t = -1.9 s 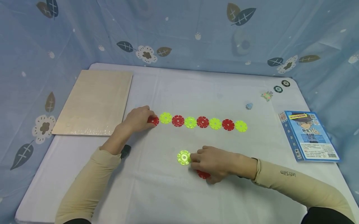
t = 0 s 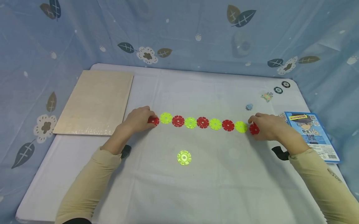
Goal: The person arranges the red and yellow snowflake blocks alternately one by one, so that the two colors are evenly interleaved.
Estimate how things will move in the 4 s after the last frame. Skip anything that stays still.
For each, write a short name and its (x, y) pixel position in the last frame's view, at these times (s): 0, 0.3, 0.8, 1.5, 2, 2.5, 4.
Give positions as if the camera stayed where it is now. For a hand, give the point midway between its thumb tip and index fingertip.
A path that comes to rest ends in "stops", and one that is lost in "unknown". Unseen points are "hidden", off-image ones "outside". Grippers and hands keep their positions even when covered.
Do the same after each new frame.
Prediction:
right hand: (253, 130) (253, 130) (251, 130) (225, 137) (199, 153) (185, 162) (184, 167)

